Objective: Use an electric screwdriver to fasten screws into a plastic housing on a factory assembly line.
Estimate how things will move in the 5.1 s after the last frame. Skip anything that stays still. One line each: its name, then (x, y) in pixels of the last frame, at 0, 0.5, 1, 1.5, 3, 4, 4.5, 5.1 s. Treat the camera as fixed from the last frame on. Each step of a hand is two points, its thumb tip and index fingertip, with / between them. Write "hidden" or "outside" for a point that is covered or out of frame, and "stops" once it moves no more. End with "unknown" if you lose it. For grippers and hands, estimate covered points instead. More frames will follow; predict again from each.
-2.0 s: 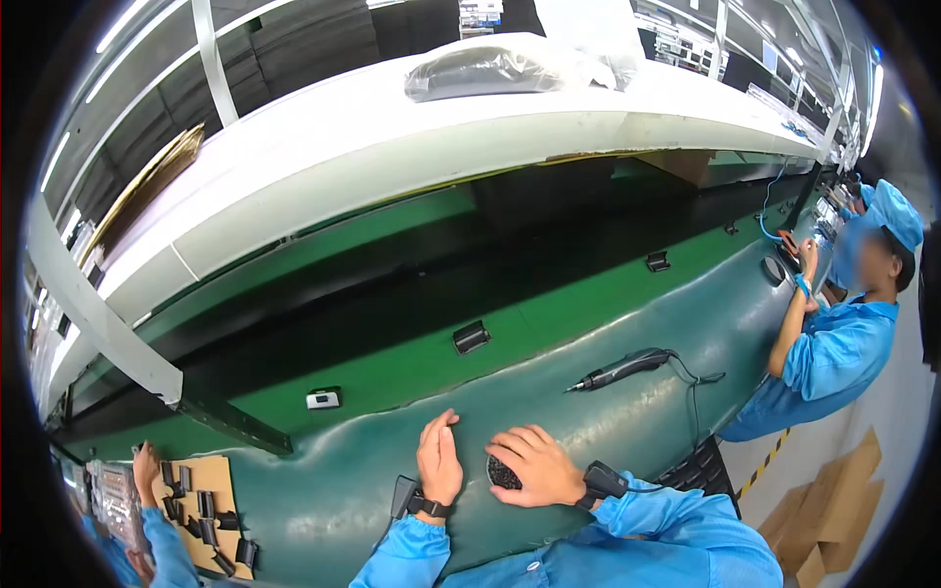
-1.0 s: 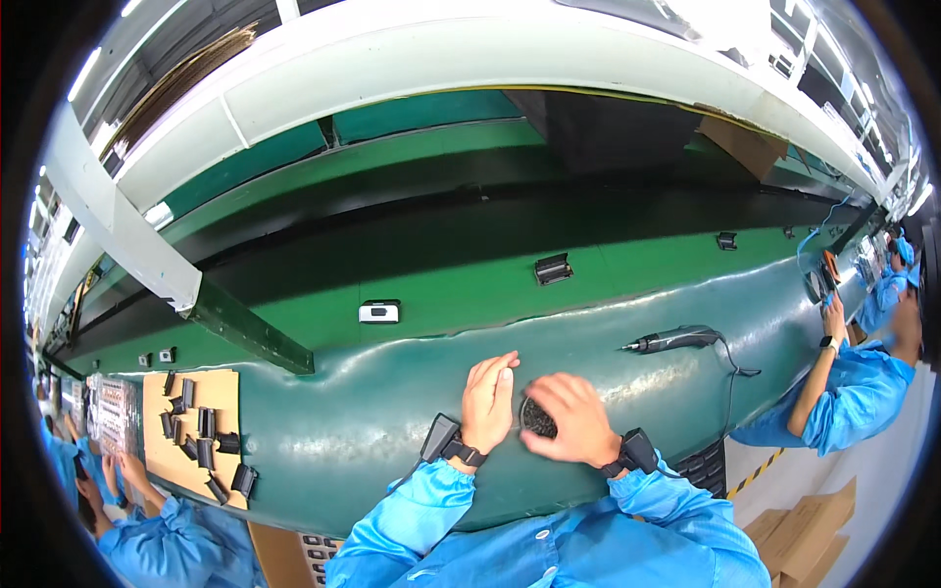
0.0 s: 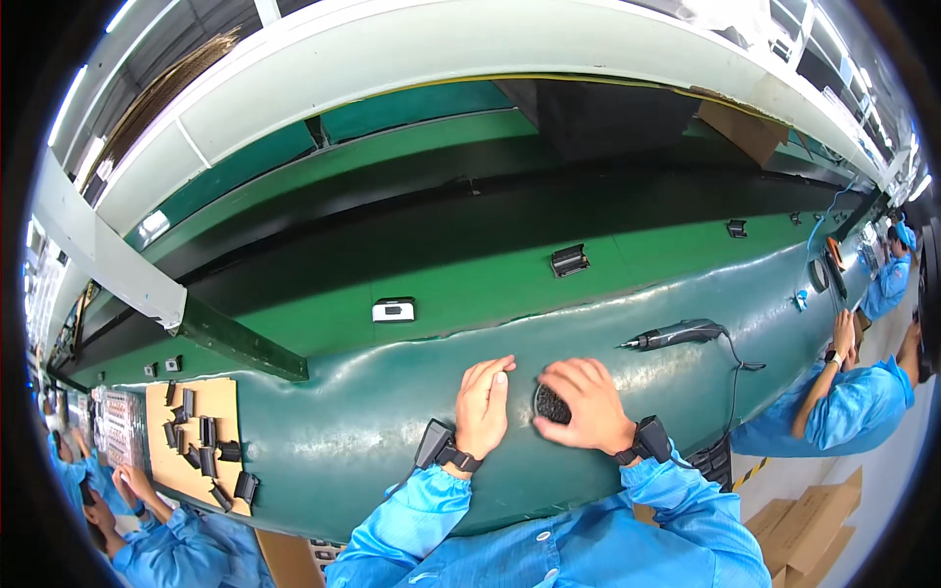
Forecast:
round perforated screw tray: (554, 403) (552, 413) (560, 398) (576, 383) (555, 393) (569, 385) (594, 379) (594, 379)
black electric screwdriver: (676, 334) (676, 334) (676, 334) (676, 334) (676, 334) (665, 312) (696, 306) (708, 318)
black and silver plastic housing: (393, 310) (393, 310) (393, 310) (393, 310) (393, 310) (393, 310) (502, 289) (535, 372)
left hand: (501, 374)/(510, 359) (501, 375)/(510, 361) (499, 374)/(509, 361) (499, 373)/(507, 361) (501, 381)/(505, 361) (550, 425)/(536, 358) (480, 283)/(458, 284) (522, 380)/(513, 373)
right hand: (542, 420)/(545, 379) (535, 444)/(542, 381) (544, 423)/(571, 357) (554, 404)/(592, 341) (554, 401)/(536, 371) (686, 294)/(676, 317) (729, 296)/(719, 277) (771, 315)/(732, 276)

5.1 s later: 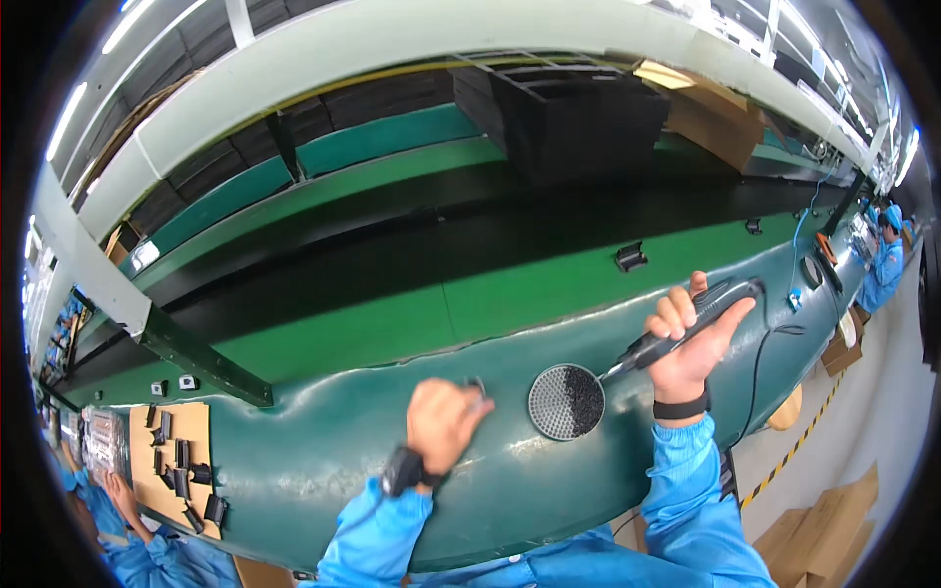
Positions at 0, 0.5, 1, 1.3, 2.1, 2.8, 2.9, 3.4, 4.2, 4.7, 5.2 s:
black electric screwdriver: (684, 323) (630, 436) (618, 422) (614, 420) (614, 464) (591, 471) (591, 467) (637, 424) (626, 412) (610, 424) (602, 451)
black and silver plastic housing: (470, 391) (486, 439) (505, 456) (500, 450) (493, 447) (492, 445) (490, 444) (496, 434) (487, 435) stops
left hand: (485, 407)/(473, 399) (496, 499)/(511, 480) (512, 503)/(518, 473) (509, 497)/(516, 468) (509, 492)/(519, 465) (510, 490)/(519, 463) (509, 490)/(517, 462) (506, 487)/(508, 446) stops
right hand: (757, 311)/(706, 273) (662, 501)/(607, 421) (643, 455)/(599, 404) (634, 454)/(599, 403) (616, 501)/(607, 460) (564, 494)/(573, 470) (561, 496)/(569, 472) (657, 448)/(626, 401) (640, 427)/(611, 389) (603, 461)/(592, 406) (602, 478)/(590, 440)

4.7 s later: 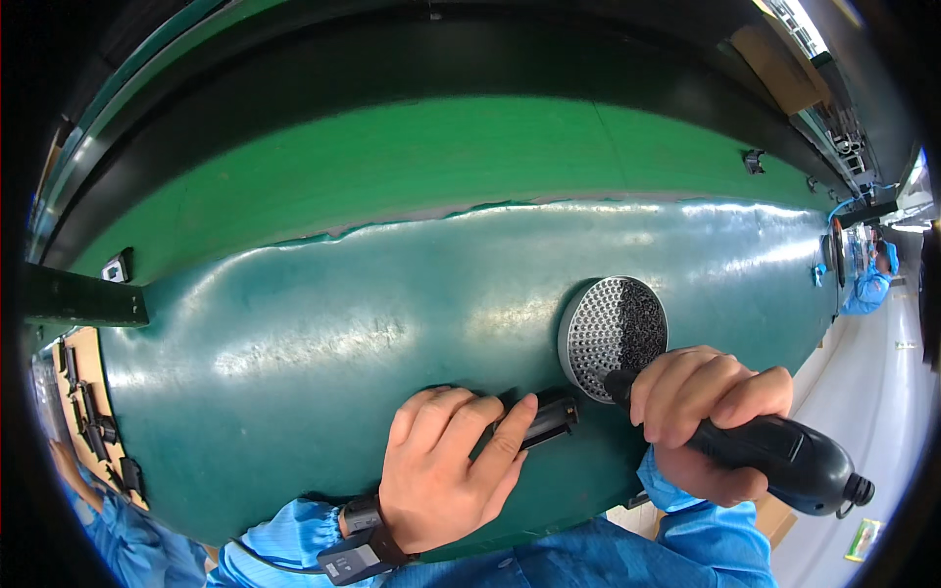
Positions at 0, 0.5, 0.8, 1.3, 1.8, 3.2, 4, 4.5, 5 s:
black electric screwdriver: (738, 437) (712, 475) (713, 468) (707, 464) (712, 460) (665, 518) (662, 492) (733, 435) (725, 394)
black and silver plastic housing: (526, 422) (524, 421) (527, 421) (528, 423) (530, 421) (534, 420) (537, 418) (540, 423) (546, 427)
left hand: (509, 459)/(529, 407) (510, 459)/(529, 407) (511, 460)/(532, 407) (511, 462)/(531, 410) (512, 459)/(532, 407) (521, 463)/(531, 416) (523, 463)/(534, 413) (534, 471)/(542, 455) (465, 484)/(478, 464)
right hand: (742, 518)/(734, 410) (743, 551)/(723, 472) (740, 553)/(722, 468) (736, 549)/(719, 461) (703, 544)/(691, 451) outside/(673, 531) (702, 572)/(677, 477) (815, 436)/(758, 395) (819, 373)/(749, 317)

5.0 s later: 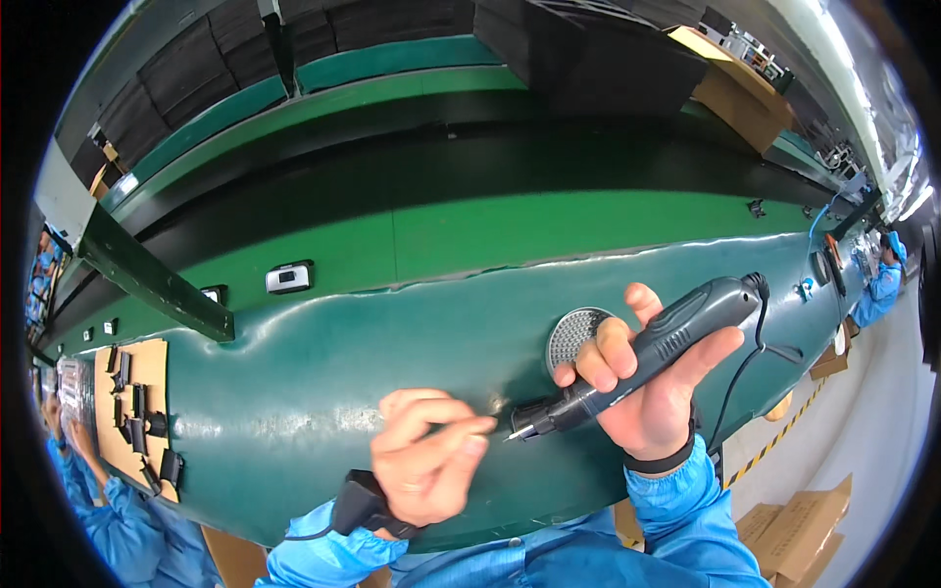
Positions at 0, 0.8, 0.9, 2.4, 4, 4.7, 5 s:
black electric screwdriver: (647, 353) (667, 374) (670, 374) (657, 418) (578, 448) (670, 349) (665, 346)
left hand: (472, 436)/(481, 422) (528, 460)/(526, 445) (529, 462)/(526, 447) (538, 481)/(524, 462) (527, 450)/(531, 402) (521, 465)/(516, 398) (519, 463)/(513, 400)
right hand: (739, 327)/(637, 291) (739, 358)/(673, 297) (743, 363)/(677, 302) (732, 443)/(673, 386) (568, 478)/(569, 423) (740, 386)/(663, 308) (728, 394)/(653, 310)

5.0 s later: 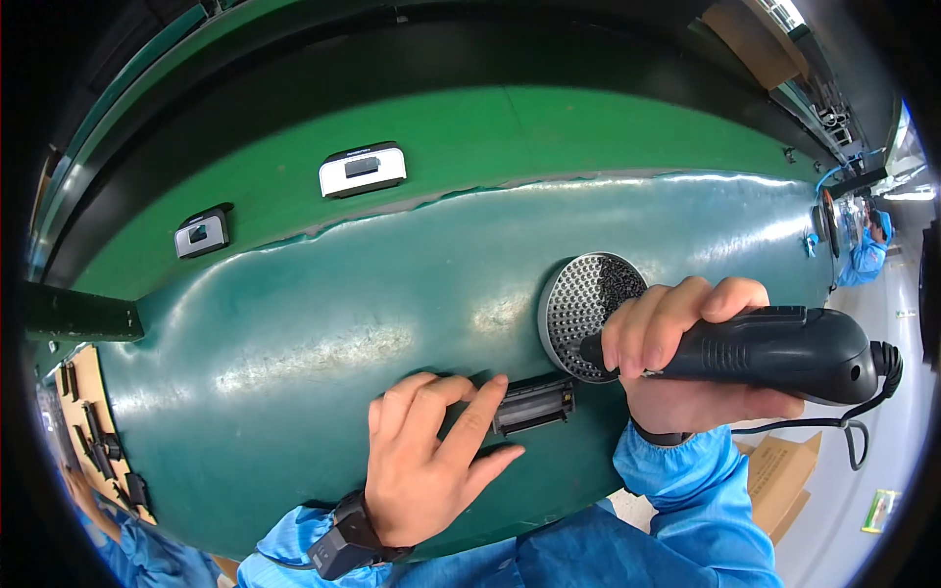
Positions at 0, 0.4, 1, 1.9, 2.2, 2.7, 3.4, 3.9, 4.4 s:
black electric screwdriver: (735, 350) (731, 387) (671, 496) (641, 504) (656, 491) (729, 215) (713, 209) (710, 210) (753, 250)
black and silver plastic housing: (526, 403) (530, 412) (523, 412) (520, 413) (502, 420) (524, 418) (422, 240) (443, 106) (526, 75)
black and silver plastic housing: (362, 171) (362, 171) (362, 171) (362, 171) (362, 171) (362, 171) (362, 171) (362, 171) (338, 288)
left hand: (507, 456)/(497, 385) (510, 455)/(506, 402) (511, 460)/(513, 402) (514, 459)/(517, 398) (507, 450)/(510, 399) (504, 436)/(495, 393) (368, 248)/(347, 213) (495, 147)/(461, 109) (375, 341)/(401, 299)
right hand: (799, 431)/(729, 295) (770, 481)/(712, 322) outside/(684, 480) (661, 555)/(619, 469) (696, 557)/(607, 463) (782, 222)/(740, 189) (760, 209)/(720, 185) (756, 212)/(715, 190) (807, 262)/(761, 213)

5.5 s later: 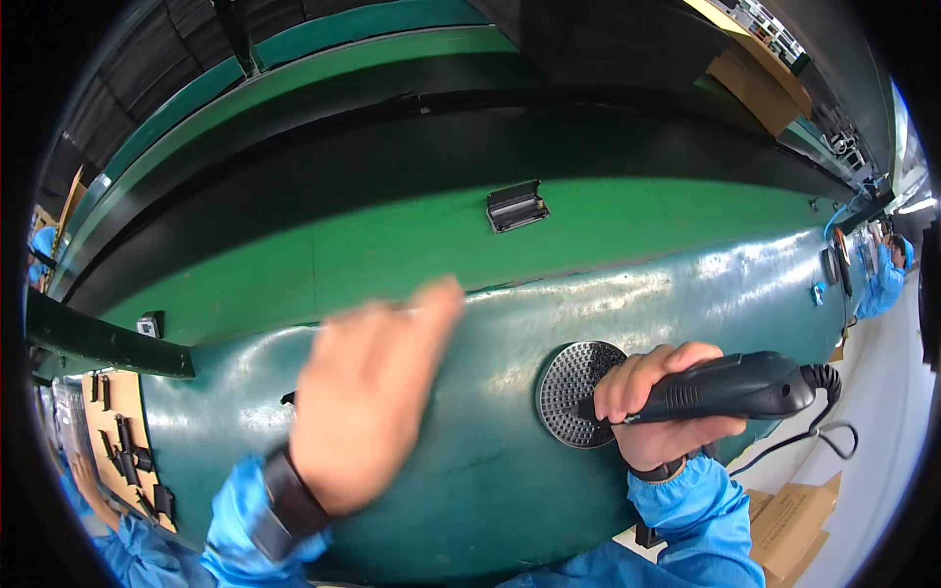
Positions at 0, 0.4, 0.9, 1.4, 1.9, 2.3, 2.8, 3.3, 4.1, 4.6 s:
black electric screwdriver: (697, 392) (727, 428) (656, 508) (651, 498) (651, 510) (686, 440) (675, 443) (640, 513) (613, 535) (694, 457)
black and silver plastic housing: (450, 418) (501, 472) (520, 476) (521, 477) (516, 476) (516, 477) (516, 475) (521, 471) (524, 471) (509, 472)
left hand: (421, 361)/(450, 295) (484, 499)/(493, 479) (506, 489)/(515, 476) (504, 493)/(515, 476) (501, 494)/(513, 473) (502, 496)/(514, 474) (501, 494)/(515, 473) (503, 490)/(517, 470) (504, 492)/(519, 468) (487, 499)/(481, 452)
right hand: (750, 439)/(675, 358) (789, 479)/(752, 371) (693, 563)/(665, 489) (685, 554)/(655, 476) (629, 541)/(632, 500) (734, 508)/(695, 404) (714, 515)/(672, 403) (666, 584)/(651, 496) (578, 542)/(612, 513) (739, 515)/(704, 414)

